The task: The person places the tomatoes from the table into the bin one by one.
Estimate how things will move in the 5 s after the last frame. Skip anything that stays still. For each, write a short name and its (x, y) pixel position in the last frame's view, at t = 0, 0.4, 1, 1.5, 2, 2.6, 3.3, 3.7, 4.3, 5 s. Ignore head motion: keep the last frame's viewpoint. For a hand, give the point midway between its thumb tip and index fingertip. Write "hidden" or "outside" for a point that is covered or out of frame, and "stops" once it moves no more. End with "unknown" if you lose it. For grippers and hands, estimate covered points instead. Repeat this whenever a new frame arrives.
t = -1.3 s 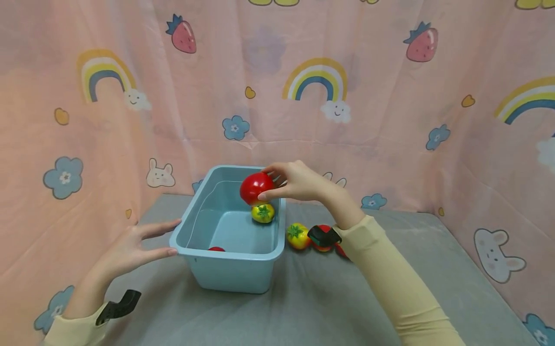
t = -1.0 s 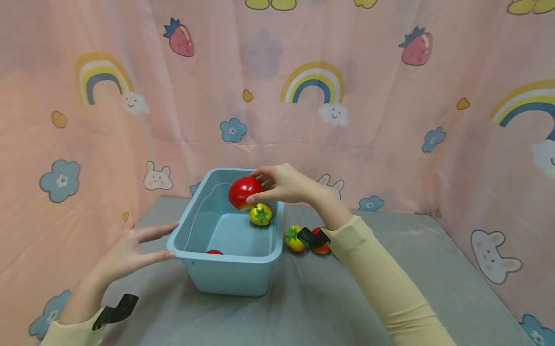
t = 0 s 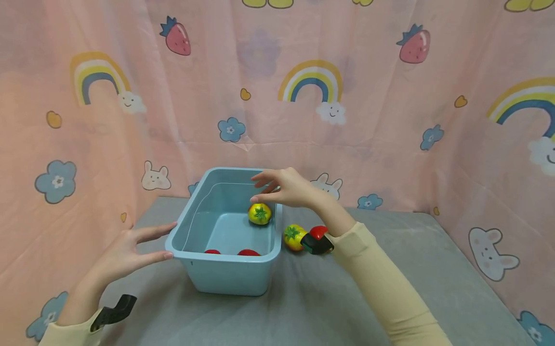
right hand: (261, 192) (282, 193) (309, 198) (326, 204) (340, 212) (354, 223) (361, 233) (355, 237) stops

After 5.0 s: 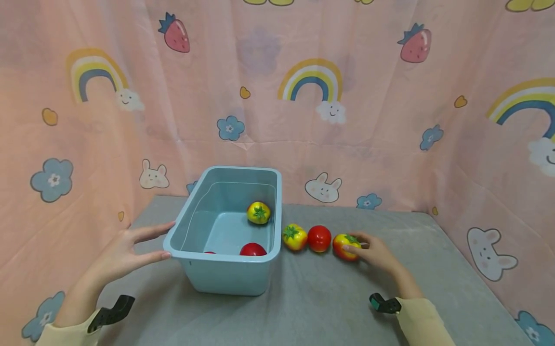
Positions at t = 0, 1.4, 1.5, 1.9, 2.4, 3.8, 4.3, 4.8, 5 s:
yellow-red tomato: (347, 247) (347, 233) (346, 231) (343, 223) (334, 215) (308, 193) (299, 187) (289, 183) (284, 181)
right hand: (353, 240) (353, 226) (353, 225) (348, 216) (339, 210) (313, 189) (304, 183) (294, 179) (289, 177)

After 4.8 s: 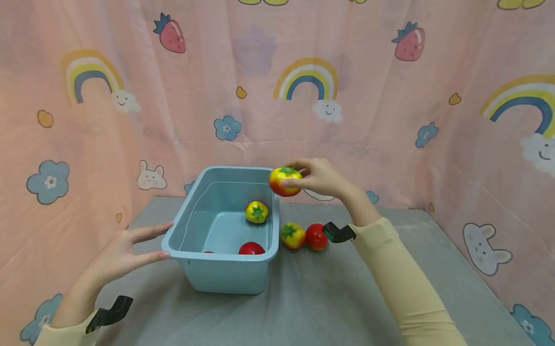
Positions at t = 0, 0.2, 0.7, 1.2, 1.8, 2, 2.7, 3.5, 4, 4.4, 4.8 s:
yellow-red tomato: (285, 182) (281, 180) (268, 178) (256, 181) (227, 218) stops
right hand: (291, 178) (286, 176) (273, 173) (262, 176) (252, 182) (254, 184) (281, 192) (307, 204) (322, 215) (328, 224) (332, 229)

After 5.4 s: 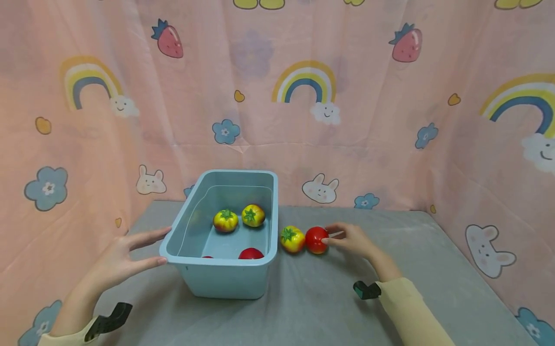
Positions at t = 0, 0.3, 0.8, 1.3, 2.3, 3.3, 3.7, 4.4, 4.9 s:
red tomato: (317, 240) (315, 240) (315, 239) (315, 240) (319, 242) (321, 240) (320, 239) (317, 234) (312, 229)
right hand: (331, 234) (327, 234) (322, 234) (321, 234) (325, 235) (329, 233) (328, 233) (326, 228) (322, 223)

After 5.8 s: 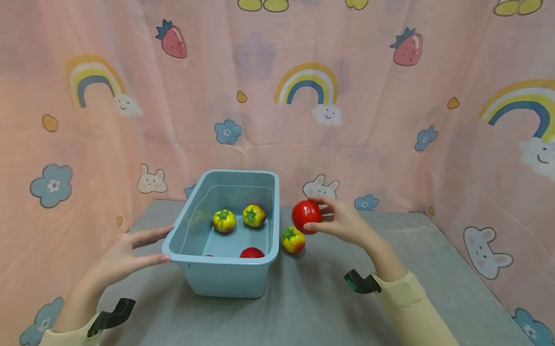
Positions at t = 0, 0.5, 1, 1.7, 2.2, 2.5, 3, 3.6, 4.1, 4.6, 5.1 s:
red tomato: (306, 216) (301, 210) (292, 205) (279, 200) (269, 198) (261, 197) (250, 196) (222, 239) stops
right hand: (314, 213) (308, 206) (299, 201) (286, 195) (277, 193) (269, 191) (257, 190) (262, 189) (283, 195) (295, 207) (303, 218)

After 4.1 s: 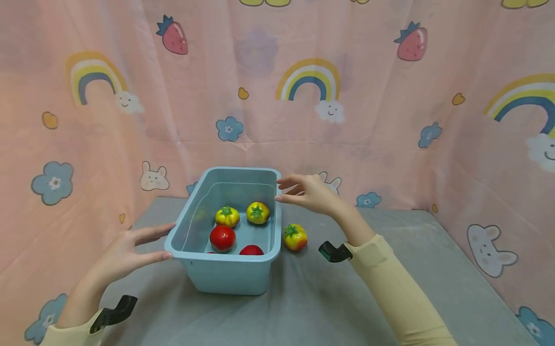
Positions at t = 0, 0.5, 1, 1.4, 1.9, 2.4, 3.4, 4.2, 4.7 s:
right hand: (285, 192) (297, 205) (305, 215) (308, 223) (308, 229) (301, 231) (298, 234) (307, 231) (310, 228)

